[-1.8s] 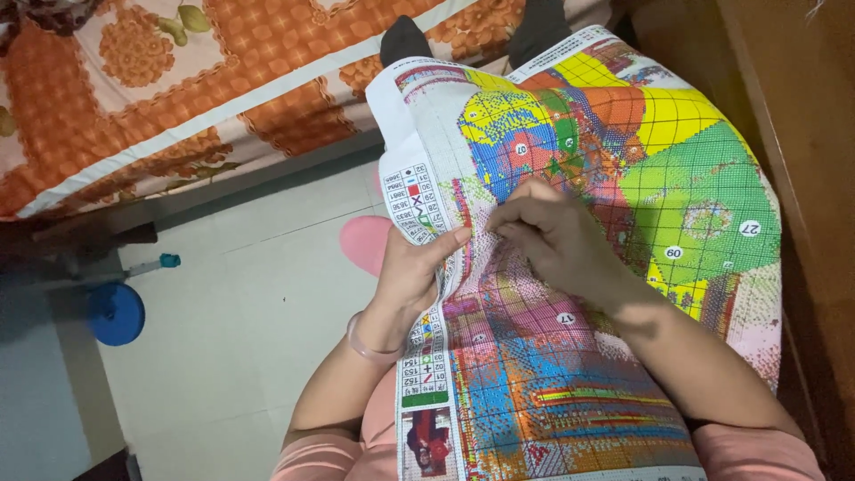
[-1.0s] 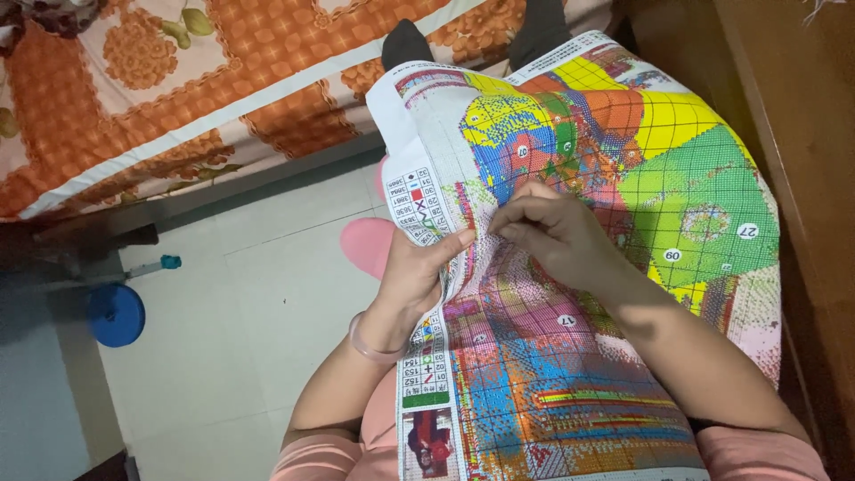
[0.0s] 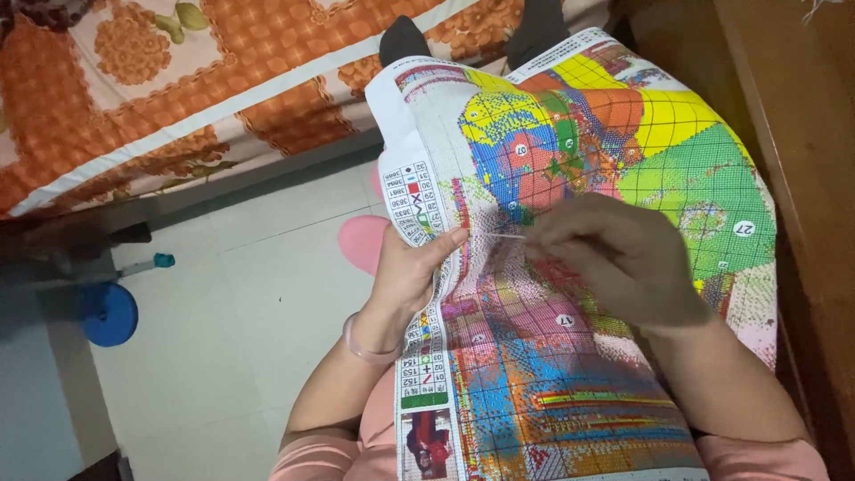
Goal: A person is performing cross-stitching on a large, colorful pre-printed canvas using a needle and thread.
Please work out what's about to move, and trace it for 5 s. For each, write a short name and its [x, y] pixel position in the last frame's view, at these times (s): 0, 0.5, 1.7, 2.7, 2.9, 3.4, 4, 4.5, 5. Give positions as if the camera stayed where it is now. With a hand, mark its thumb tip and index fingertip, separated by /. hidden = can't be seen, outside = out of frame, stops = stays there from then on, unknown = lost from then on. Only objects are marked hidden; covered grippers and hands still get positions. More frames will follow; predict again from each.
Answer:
needle with pale pink thread: [529, 239] [584, 282] [481, 230] [483, 235] [483, 235] [481, 234] [465, 227] [478, 203] [628, 144]
left hand: [467, 232]/[452, 198] [464, 235]/[451, 200] [476, 227]/[456, 204] [475, 225]/[453, 203] [476, 225]/[454, 203] [475, 226]/[453, 205] [477, 233]/[459, 210] [475, 237]/[457, 216] [465, 237]/[454, 207]
right hand: [551, 243]/[538, 242] [610, 274]/[607, 273] [498, 235]/[488, 234] [497, 236]/[489, 231] [496, 233]/[487, 228] [497, 233]/[485, 229] [474, 231]/[471, 225] [493, 185]/[490, 198] [642, 135]/[650, 133]

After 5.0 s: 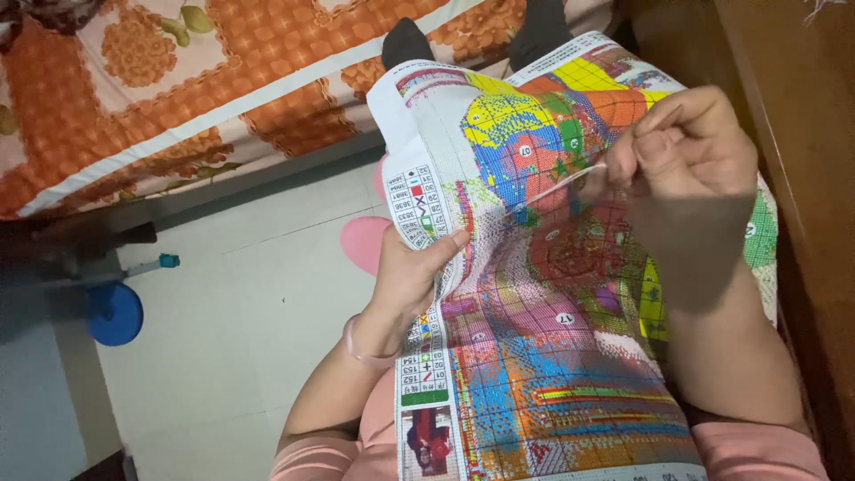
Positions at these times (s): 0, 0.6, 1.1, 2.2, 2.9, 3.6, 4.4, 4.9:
needle with pale pink thread: [628, 144] [501, 232] [484, 232] [486, 230] [467, 234] [551, 203] [588, 275] [482, 226]
left hand: [466, 236]/[456, 207] [476, 228]/[457, 211] [475, 230]/[457, 210] [481, 228]/[459, 200] [482, 233]/[467, 203] [465, 235]/[454, 200] [461, 231]/[452, 200] [469, 227]/[454, 207]
right hand: [642, 135]/[651, 133] [507, 234]/[502, 229] [500, 233]/[486, 229] [502, 222]/[488, 224] [475, 231]/[473, 229] [566, 201]/[561, 200] [617, 287]/[606, 288] [494, 226]/[486, 228]

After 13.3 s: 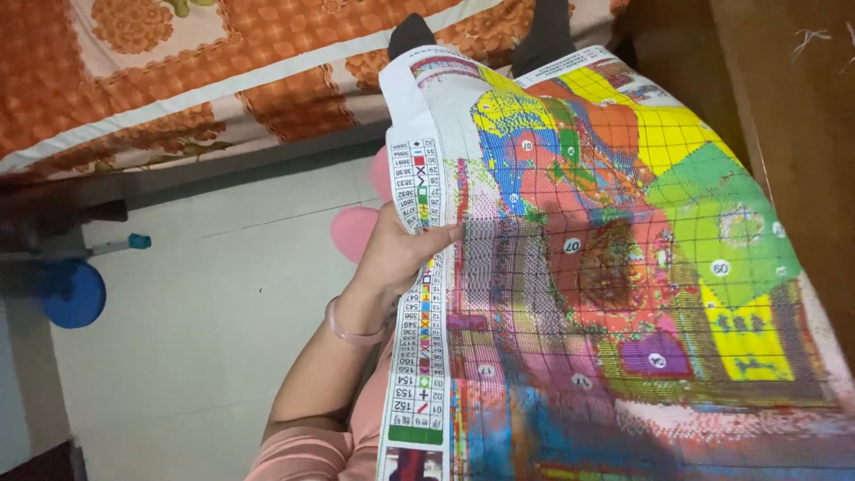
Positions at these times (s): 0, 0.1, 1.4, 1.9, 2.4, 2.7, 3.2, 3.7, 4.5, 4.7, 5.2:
colorful printed cross-stitch canvas: [608, 274] [613, 274] [568, 255] stops
needle with pale pink thread: hidden hidden [452, 219] [499, 201] [590, 159] [585, 155] [575, 171] [602, 174] [635, 137] [645, 130] [652, 130]
small metal thread snips: hidden hidden hidden hidden hidden hidden outside outside [853, 141] [780, 146] [652, 166]
left hand: [467, 229]/[458, 204] [467, 225]/[459, 202] [467, 228]/[447, 194] [479, 215]/[457, 189] [475, 209]/[457, 186] [424, 175]/[401, 158] [553, 191]/[553, 181] [615, 180]/[614, 182] [627, 133]/[642, 135] [644, 131]/[659, 114] [645, 129]/[666, 88]

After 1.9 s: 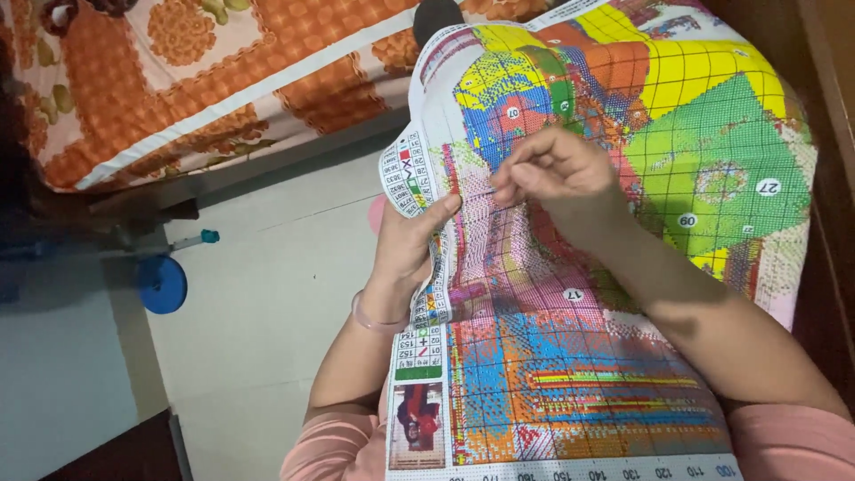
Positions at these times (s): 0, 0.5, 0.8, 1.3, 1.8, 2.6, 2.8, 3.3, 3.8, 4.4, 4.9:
needle with pale pink thread: [501, 180] [604, 125] [602, 121] [586, 140] [621, 142] [656, 93] [667, 84] [673, 83] [673, 85] [679, 92] [674, 94]
small metal thread snips: hidden hidden hidden outside outside outside outside [685, 127] [698, 106] [695, 112] outside
left hand: [477, 196]/[455, 170] [476, 191]/[458, 167] [424, 157]/[400, 141] [560, 166]/[559, 153] [627, 148]/[626, 150] [646, 89]/[665, 90] [666, 86]/[684, 61] [666, 82]/[688, 28] [666, 96]/[691, 53] [664, 107]/[685, 73] [664, 97]/[651, 74]
right hand: [521, 176]/[513, 170] [627, 112]/[623, 107] [627, 105]/[622, 103] [621, 126]/[614, 125] [631, 128]/[633, 103] outside outside [676, 143]/[666, 99] [689, 127]/[682, 85] [680, 132]/[676, 95] outside

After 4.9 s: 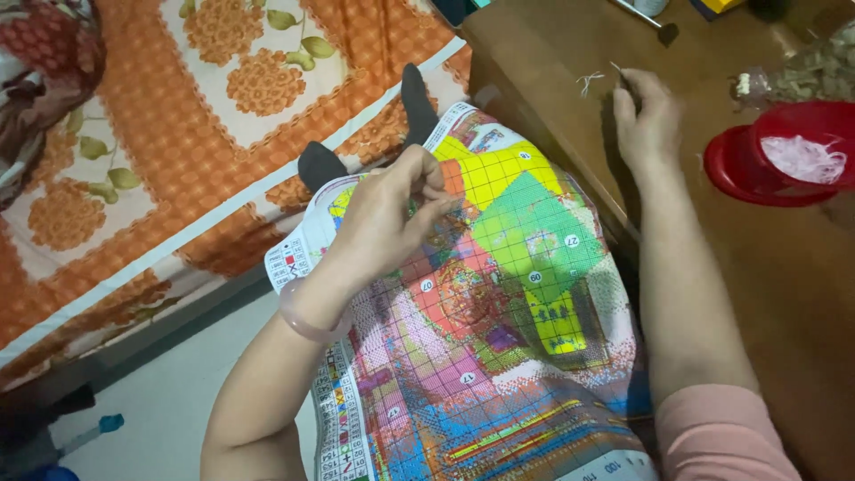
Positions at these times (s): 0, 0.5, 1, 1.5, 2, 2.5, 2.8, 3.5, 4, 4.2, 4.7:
needle with pale pink thread: [456, 199] [433, 202] [430, 203] [428, 201] [420, 203] [419, 204] [412, 215] [409, 214] [405, 206] [411, 202] [386, 232]
small metal thread snips: [625, 86] [646, 94] [627, 92] [629, 87] [636, 78] [644, 95] [650, 95] [649, 109] [648, 124] [648, 132] [648, 132]
left hand: [453, 201]/[434, 191] [435, 203]/[416, 196] [430, 203]/[412, 196] [427, 201]/[407, 196] [424, 203]/[405, 199] [423, 205]/[401, 201] [414, 206]/[396, 201] [411, 208]/[392, 201] [411, 203]/[386, 199] [418, 199]/[394, 195] [377, 206]/[349, 207]
right hand: [620, 91]/[620, 72] [639, 99]/[654, 72] [651, 86]/[635, 56] [652, 83]/[642, 44] [650, 77]/[657, 35] [661, 91]/[653, 79] [663, 100]/[672, 79] [653, 91]/[646, 85] [662, 91]/[653, 85] [510, 158]/[498, 133] [403, 243]/[392, 253]

